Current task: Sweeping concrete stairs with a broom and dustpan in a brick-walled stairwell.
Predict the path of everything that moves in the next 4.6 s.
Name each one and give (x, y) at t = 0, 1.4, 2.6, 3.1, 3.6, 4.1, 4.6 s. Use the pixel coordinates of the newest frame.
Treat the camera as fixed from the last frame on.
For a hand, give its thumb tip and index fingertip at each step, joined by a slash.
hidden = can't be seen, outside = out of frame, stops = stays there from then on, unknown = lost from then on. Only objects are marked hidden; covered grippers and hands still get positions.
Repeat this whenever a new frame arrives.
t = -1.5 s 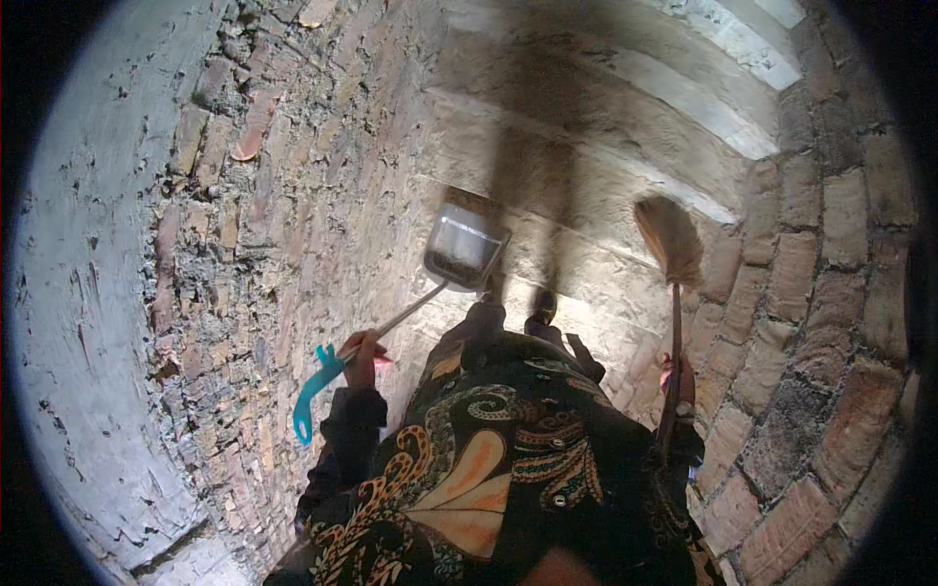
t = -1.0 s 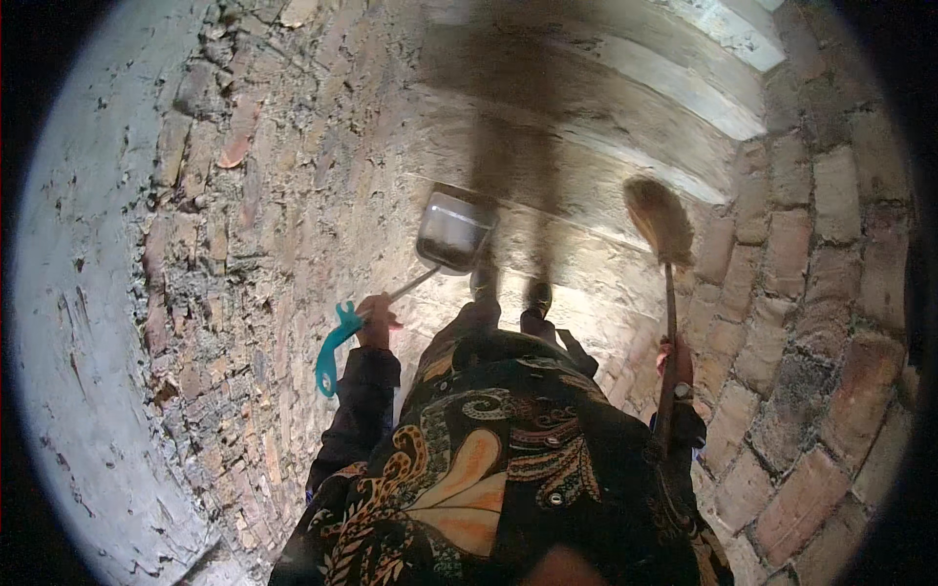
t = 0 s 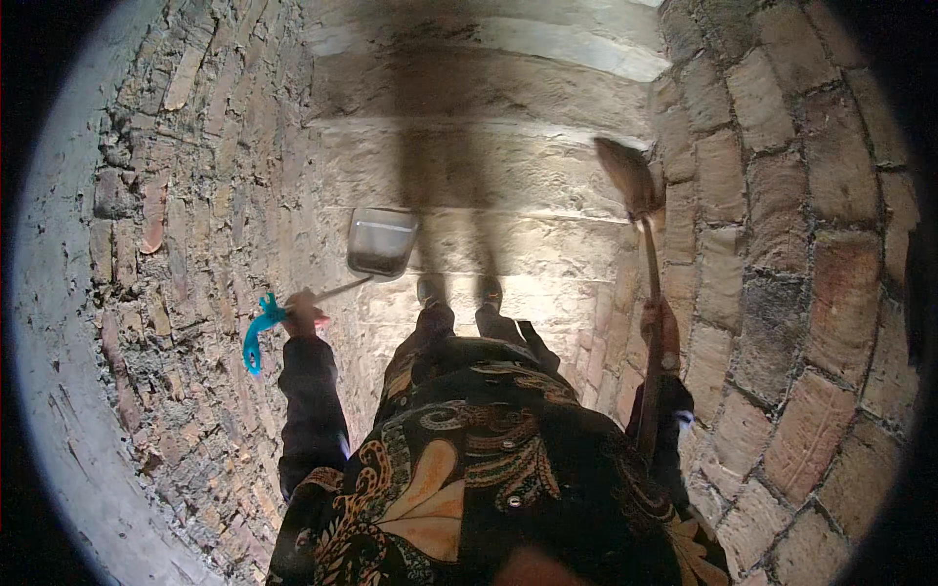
long-handled dustpan with teal grip: (380, 246) (384, 251) (349, 251) (333, 269) (327, 262) (326, 259) (335, 259)
broom with brown bristles: (632, 188) (553, 182) (459, 174) (345, 224) (453, 160) (401, 215) (315, 208)
left hand: (305, 289)/(309, 296) (298, 282)/(298, 291) (308, 289)/(313, 294) (306, 285)/(308, 291) (301, 297)/(305, 301) (308, 279)/(314, 287) (309, 270)/(309, 277)
right hand: (659, 300)/(648, 302) (591, 279)/(580, 292) (534, 256)/(525, 271) (448, 300)/(450, 300) (562, 252)/(551, 267) (498, 289)/(494, 299) (450, 262)/(452, 281)

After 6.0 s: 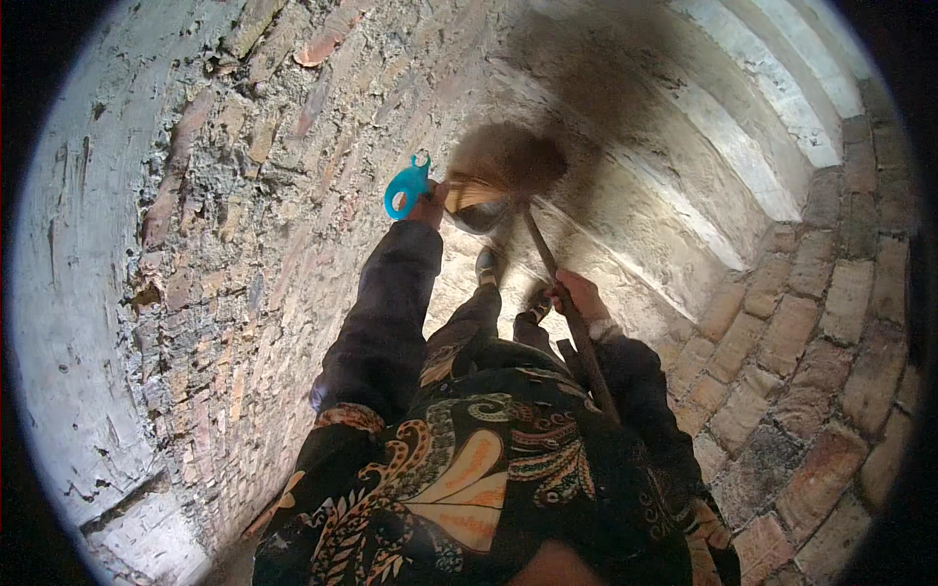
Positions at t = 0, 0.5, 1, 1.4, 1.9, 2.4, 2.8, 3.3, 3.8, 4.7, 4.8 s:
long-handled dustpan with teal grip: (476, 217) (476, 204) (483, 206) (496, 231) (496, 217) (470, 218) (467, 225) (471, 228) (463, 221) (461, 182) (463, 182)
broom with brown bristles: (509, 170) (598, 199) (636, 239) (641, 238) (595, 221) (537, 221) (600, 191) (599, 212) (585, 184) (520, 109) (525, 101)
left hand: (445, 186)/(438, 192) (439, 246)/(434, 251) (437, 270)/(439, 272) (414, 259)/(419, 269) (433, 249)/(434, 258) (423, 247)/(427, 257) (376, 315)/(384, 320) (358, 340)/(371, 341) (410, 274)/(415, 281) (426, 210)/(426, 217) (426, 206)/(426, 215)
right hand: (564, 272)/(556, 280) (653, 339)/(639, 345) (664, 349)/(653, 355) (662, 351)/(651, 356) (629, 338)/(618, 336) (611, 369)/(608, 352) (660, 298)/(651, 304) (655, 315)/(648, 323) (653, 309)/(640, 318) (599, 227)/(589, 239) (591, 201)/(581, 213)

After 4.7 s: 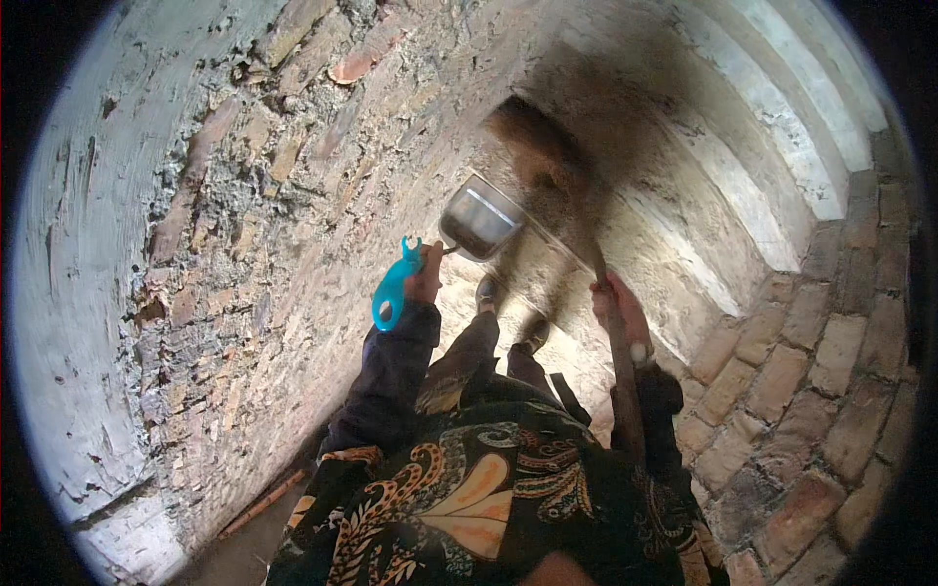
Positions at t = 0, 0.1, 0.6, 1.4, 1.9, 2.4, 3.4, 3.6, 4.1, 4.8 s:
long-handled dustpan with teal grip: (479, 221) (481, 221) (478, 242) (479, 222) (487, 237) (491, 230) (492, 229) (494, 239) (491, 229) (508, 236)
broom with brown bristles: (544, 152) (549, 146) (508, 202) (534, 176) (528, 194) (555, 190) (569, 189) (537, 197) (570, 269) (707, 340)
left hand: (442, 246)/(440, 253) (442, 243)/(441, 251) (444, 216)/(440, 227) (445, 215)/(439, 227) (458, 213)/(446, 227) (454, 214)/(447, 229) (456, 215)/(445, 226) (462, 215)/(449, 226) (467, 222)/(457, 235) (465, 226)/(453, 244)
right hand: (609, 278)/(598, 289) (603, 252)/(592, 262) (587, 350)/(571, 353) (610, 318)/(595, 316) (572, 317)/(565, 319) (609, 320)/(594, 328) (612, 321)/(601, 322) (578, 303)/(570, 308) (619, 407)/(605, 400) (684, 437)/(671, 438)

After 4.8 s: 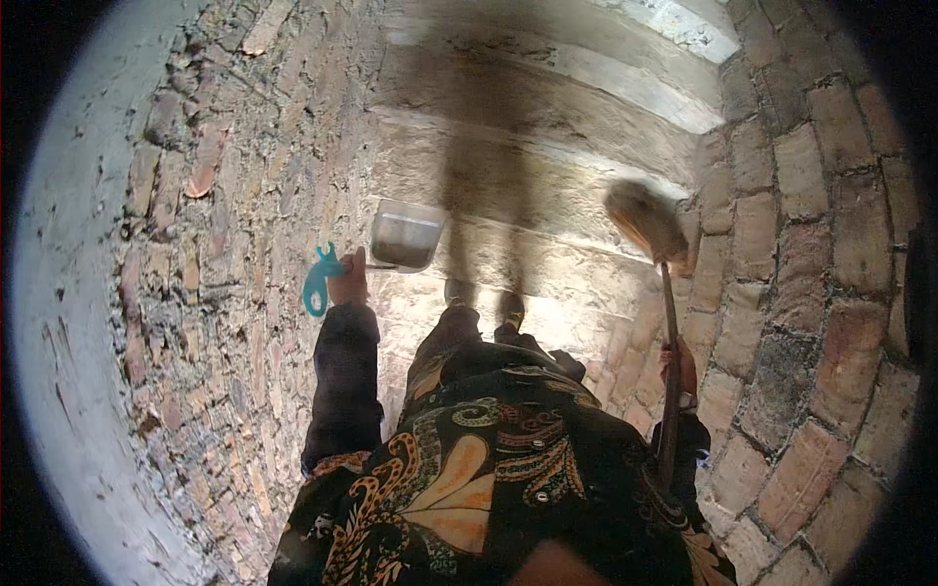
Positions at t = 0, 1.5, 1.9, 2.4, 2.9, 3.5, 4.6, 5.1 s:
long-handled dustpan with teal grip: (405, 239) (363, 210) (385, 204) (383, 201) (369, 208) (349, 160) (354, 145) (350, 145)
broom with brown bristles: (651, 231) (552, 190) (562, 182) (564, 160) (451, 124) (395, 98) (385, 90) (398, 153)
left hand: (362, 251)/(362, 270) (353, 256)/(355, 261) (350, 273)/(348, 274) (326, 260)/(331, 271) (315, 301)/(323, 305) (277, 282)/(285, 281) (288, 207)/(301, 223) (287, 213)/(299, 227)
right hand: (679, 337)/(666, 345) (611, 298)/(598, 305) (633, 275)/(620, 289) (656, 246)/(644, 260) (565, 189)/(561, 201) (505, 135)/(497, 148) (495, 137)/(491, 154) (509, 216)/(504, 223)

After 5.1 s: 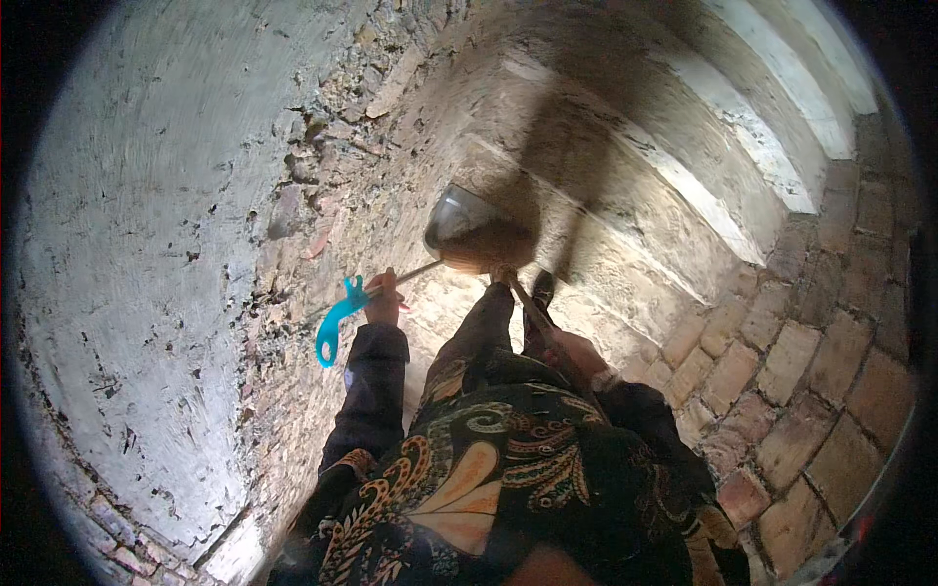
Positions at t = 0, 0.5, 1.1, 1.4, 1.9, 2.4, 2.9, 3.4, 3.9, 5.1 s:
long-handled dustpan with teal grip: (454, 221) (491, 241) (547, 243) (550, 238) (553, 231) (551, 234) (549, 237) (549, 239) (547, 232) (529, 221)
broom with brown bristles: (492, 245) (653, 245) (727, 303) (693, 249) (718, 260) (736, 296) (726, 269) (712, 273) (649, 212) (652, 207)
left hand: (391, 272)/(396, 278) (414, 262)/(415, 272) (449, 244)/(448, 255) (460, 238)/(458, 249) (469, 234)/(465, 243) (483, 241)/(477, 248) (480, 249)/(474, 254) (491, 251)/(481, 258) (488, 250)/(482, 259) (499, 262)/(494, 263)
right hand: (555, 340)/(550, 336) (660, 409)/(646, 399) (695, 381)/(686, 378) (669, 354)/(659, 354) (683, 391)/(677, 384) (704, 382)/(693, 380) (698, 385)/(686, 386) (692, 360)/(683, 364) (656, 336)/(644, 339) (663, 311)/(651, 318)

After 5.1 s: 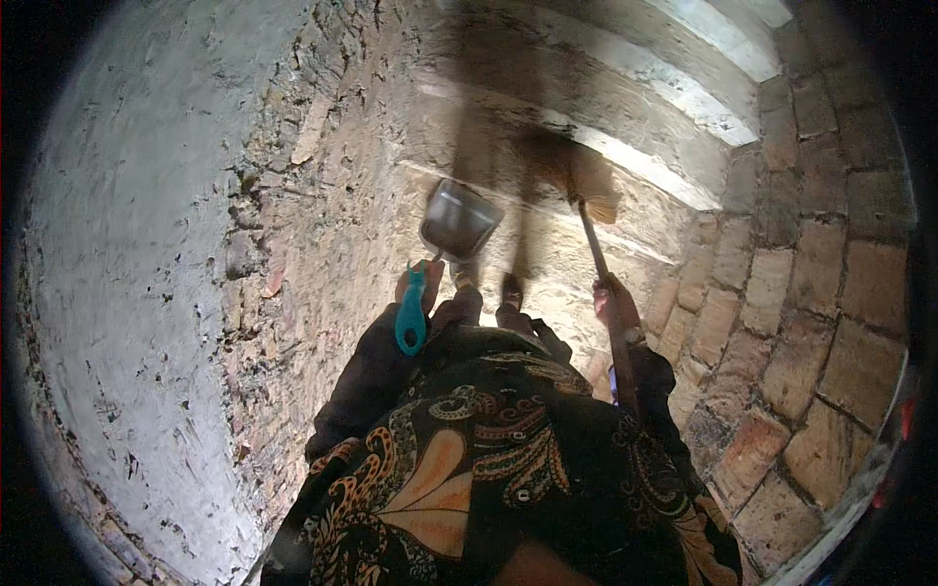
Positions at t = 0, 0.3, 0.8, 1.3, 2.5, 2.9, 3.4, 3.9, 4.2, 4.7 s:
long-handled dustpan with teal grip: (459, 224) (454, 223) (436, 202) (447, 230) (404, 207) (401, 204) (400, 207) (416, 239) (421, 217) (414, 220)
broom with brown bristles: (573, 179) (534, 185) (473, 233) (562, 176) (452, 117) (430, 138) (432, 144) (434, 203) (479, 183) (495, 194)
left hand: (440, 268)/(437, 271) (434, 268)/(436, 273) (432, 273)/(430, 273) (416, 266)/(417, 275) (388, 253)/(391, 262) (390, 256)/(389, 264) (381, 262)/(386, 267) (385, 250)/(385, 261) stops
right hand: (614, 274)/(602, 284) (585, 283)/(575, 295) (558, 349)/(554, 330) (636, 300)/(623, 309) (534, 200)/(527, 219) (536, 225)/(526, 241) (501, 222)/(499, 228) (520, 286)/(512, 290) (578, 315)/(575, 300) (566, 289)/(559, 295)

